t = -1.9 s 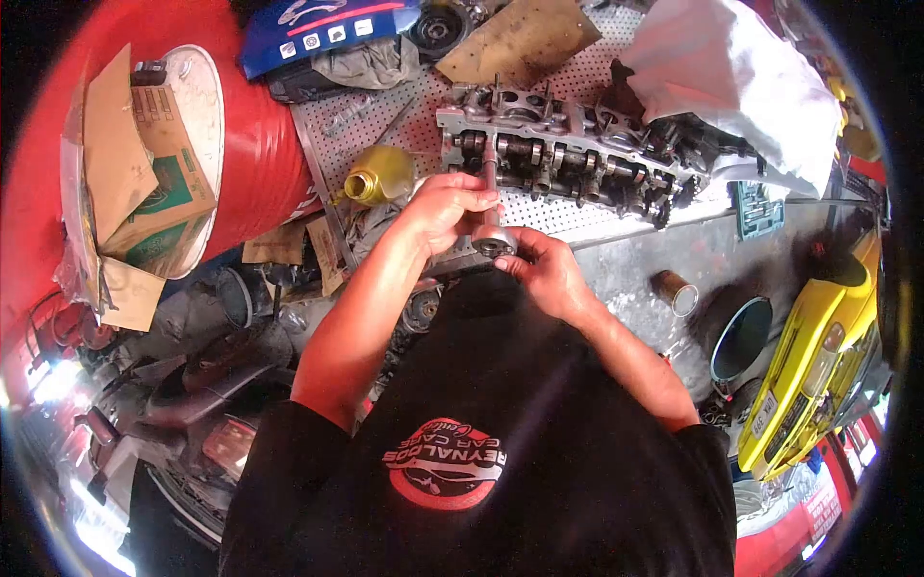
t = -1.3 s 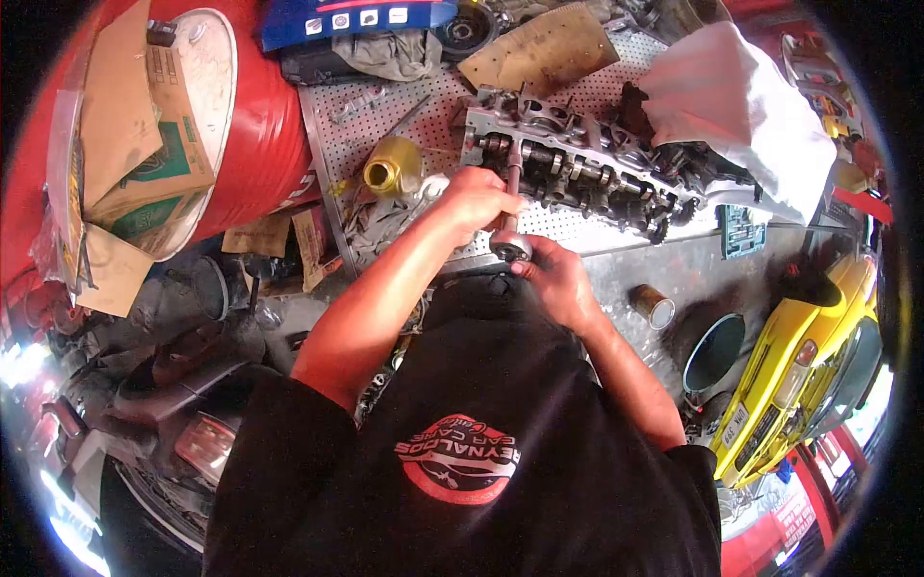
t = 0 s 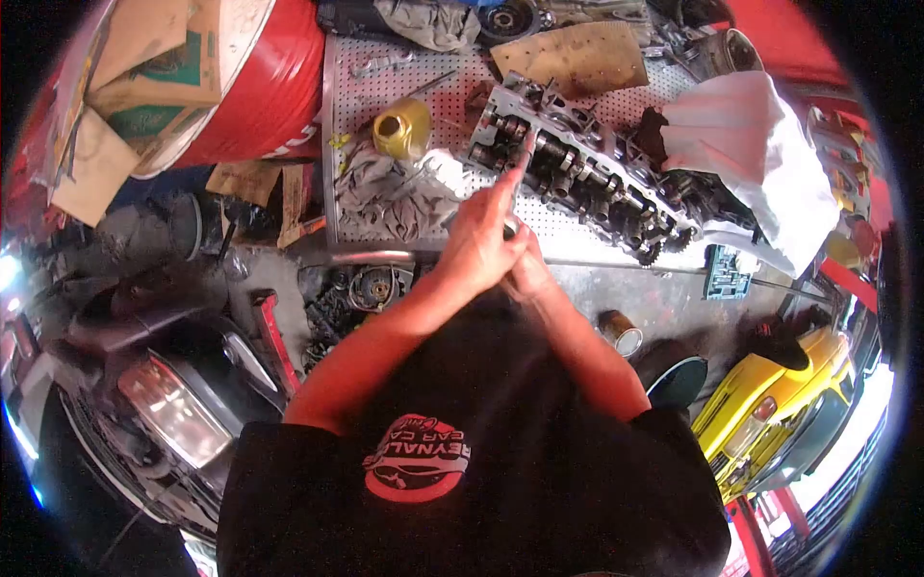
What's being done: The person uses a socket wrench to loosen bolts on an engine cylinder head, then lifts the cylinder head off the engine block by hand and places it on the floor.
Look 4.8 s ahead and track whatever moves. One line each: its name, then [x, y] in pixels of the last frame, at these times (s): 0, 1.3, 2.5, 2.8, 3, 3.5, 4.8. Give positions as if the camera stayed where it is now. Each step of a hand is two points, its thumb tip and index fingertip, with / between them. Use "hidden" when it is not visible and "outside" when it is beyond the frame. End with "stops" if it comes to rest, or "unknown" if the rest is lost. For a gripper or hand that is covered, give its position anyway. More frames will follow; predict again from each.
ratchet socket wrench with extension bar: [510, 213] [557, 230] [533, 247] [543, 244] [535, 245] [523, 249] [642, 315]
left hand: [525, 228]/[515, 171] [521, 199]/[514, 190] [522, 218]/[515, 209] [515, 212]/[509, 205] [519, 210]/[514, 200] [518, 215]/[516, 205] [647, 300]/[645, 289]
right hand: [489, 229]/[485, 208] [611, 246]/[627, 234] [576, 289]/[583, 274] [600, 262]/[604, 251] [572, 275]/[578, 268] [550, 282]/[555, 278] [647, 337]/[643, 321]

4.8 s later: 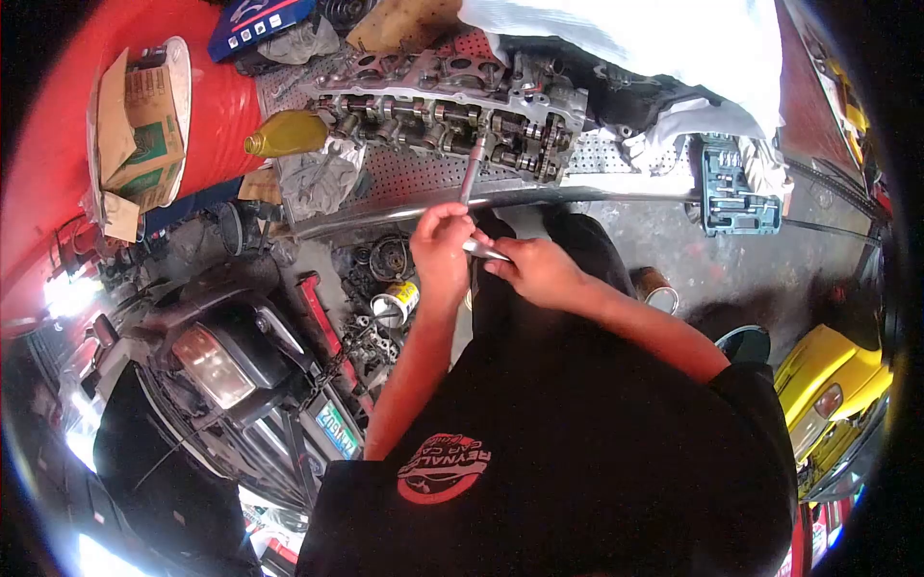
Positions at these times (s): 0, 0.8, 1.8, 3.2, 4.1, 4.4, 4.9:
ratchet socket wrench with extension bar: [471, 242] [447, 221] stops
left hand: [468, 221]/[463, 209] [465, 199]/[466, 198] [478, 193]/[472, 192] [462, 193]/[461, 193] [466, 196]/[461, 196] [465, 196]/[461, 194] [477, 196]/[473, 196]
right hand: [490, 272]/[495, 252] [450, 257]/[458, 245] [449, 257]/[456, 243] [441, 257]/[445, 240] [443, 255]/[448, 237] stops

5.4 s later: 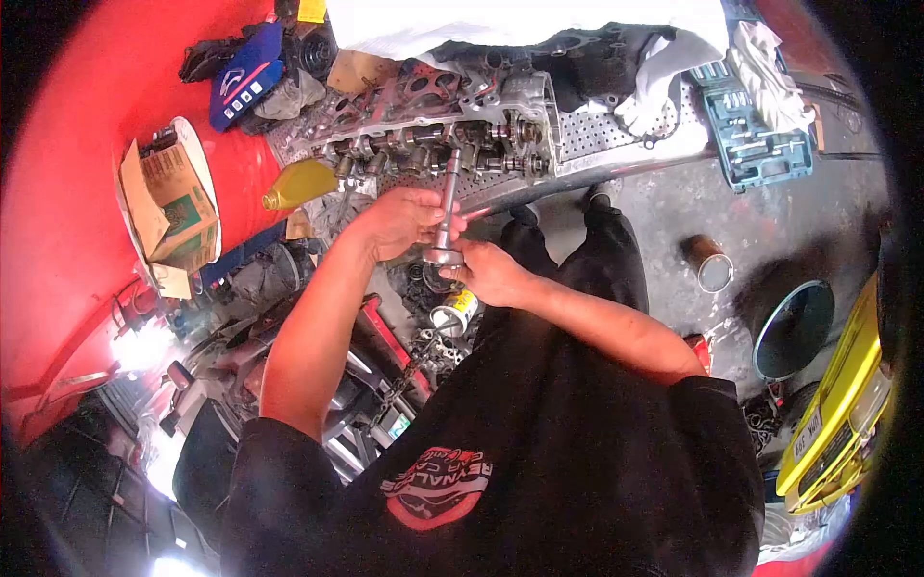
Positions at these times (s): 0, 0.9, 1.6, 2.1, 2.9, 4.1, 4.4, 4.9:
ratchet socket wrench with extension bar: [443, 242] [443, 240] [441, 239] [442, 242] [444, 237] [430, 233] stops
left hand: [454, 207]/[453, 209] [453, 210]/[451, 207] [451, 203]/[456, 210] [450, 208]/[452, 212] [452, 205]/[452, 198] [446, 197]/[437, 201] [443, 192]/[446, 198] [441, 199]/[440, 197]
right hand: [442, 275]/[445, 256] [441, 272]/[445, 253] [435, 272]/[434, 253] [434, 278]/[432, 253] [436, 269]/[430, 250] stops

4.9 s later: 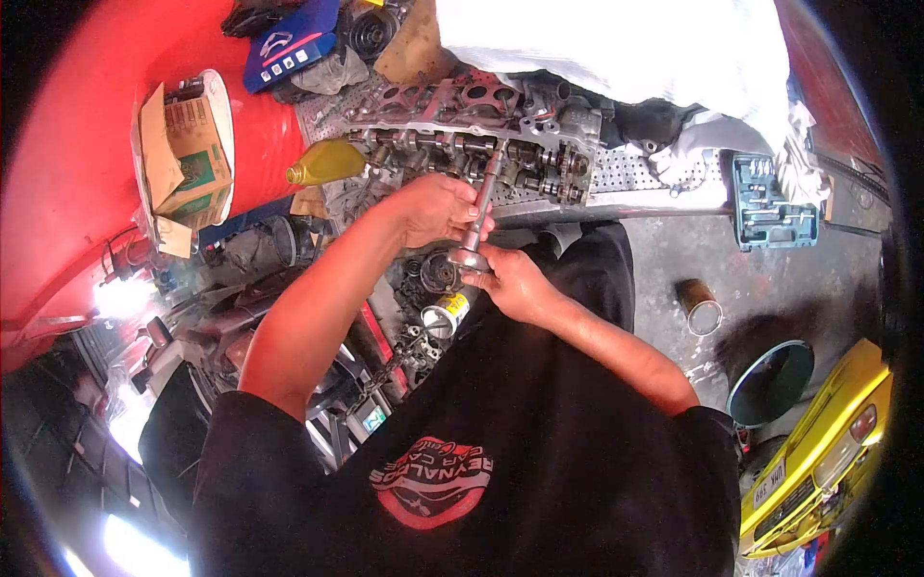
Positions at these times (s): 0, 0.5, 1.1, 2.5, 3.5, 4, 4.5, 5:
ratchet socket wrench with extension bar: [471, 244] [473, 242] [469, 240] [484, 236] [614, 381] [654, 366] [642, 369] [533, 335]
left hand: [491, 213]/[486, 210] [484, 208]/[487, 208] [488, 206]/[490, 206] [513, 233]/[512, 194] [560, 210]/[519, 163] [567, 202]/[519, 162] [505, 216]/[483, 188] [481, 195]/[490, 160]
right hand: [464, 281]/[460, 257] [466, 279]/[461, 256] [459, 279]/[449, 253] [448, 273]/[475, 259] [606, 420]/[617, 389] [645, 407]/[654, 375] [629, 409]/[642, 378] [516, 375]/[544, 347]

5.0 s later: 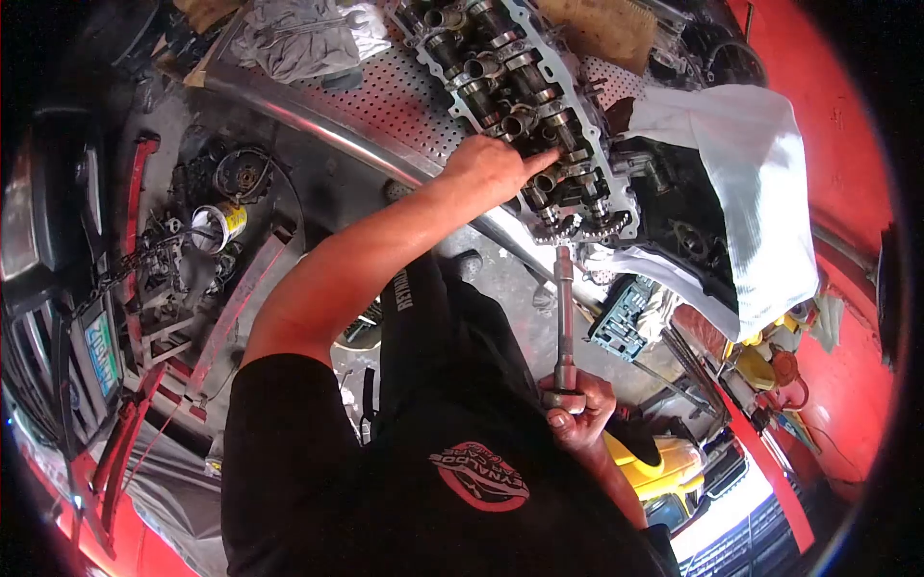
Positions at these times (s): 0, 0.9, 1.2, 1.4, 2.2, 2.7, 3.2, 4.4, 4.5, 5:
ratchet socket wrench with extension bar: [564, 378] [553, 303] [558, 275] [561, 265] [544, 232] [551, 236] [534, 255] [563, 232] [555, 224] [543, 236]
left hand: [508, 168]/[549, 153] [538, 196]/[532, 214] [566, 234]/[567, 242] [578, 222]/[572, 227] [583, 226]/[561, 215] [594, 236]/[567, 213] [569, 220]/[556, 209] [560, 230]/[591, 204] [569, 241]/[558, 200] [574, 248]/[574, 229]
right hand: [542, 419]/[551, 389] [517, 330]/[534, 318] [543, 305]/[553, 283] [549, 301]/[553, 278] [525, 274]/[525, 243] [527, 277]/[521, 251] [520, 275]/[513, 251] [562, 227]/[608, 199] [556, 268]/[568, 240] [520, 293]/[524, 298]

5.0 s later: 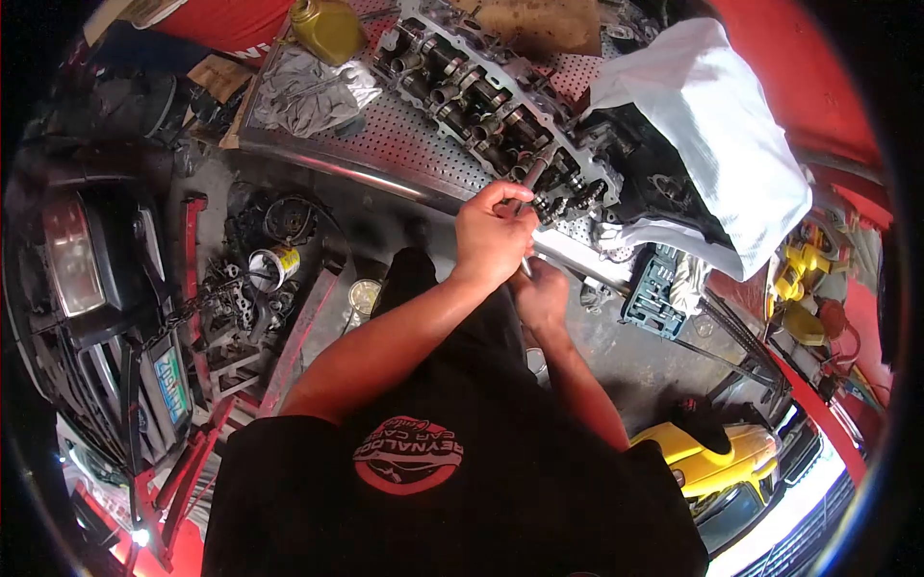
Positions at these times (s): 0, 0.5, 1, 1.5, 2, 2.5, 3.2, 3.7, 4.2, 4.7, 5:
ratchet socket wrench with extension bar: [515, 213] [517, 216] [542, 238] [533, 239] [536, 242] [535, 251] [518, 239] [500, 215] [513, 245] [513, 240] [509, 214]
left hand: [534, 214]/[530, 199] [533, 229]/[534, 217] [534, 194]/[529, 191] [532, 209]/[530, 197] [543, 206]/[541, 194] [537, 209]/[535, 202] [514, 211]/[513, 202] [509, 213]/[511, 205] [512, 205]/[501, 197] [513, 207]/[504, 199] [498, 173]/[489, 164]
right hand: [513, 267]/[521, 273] [501, 265]/[501, 261] [573, 281]/[586, 282] [570, 287]/[580, 290] [552, 289]/[570, 297] [538, 291]/[556, 300] [551, 294]/[569, 290] [465, 286]/[474, 285] [541, 293]/[547, 290] [541, 293]/[560, 291] [546, 259]/[568, 251]

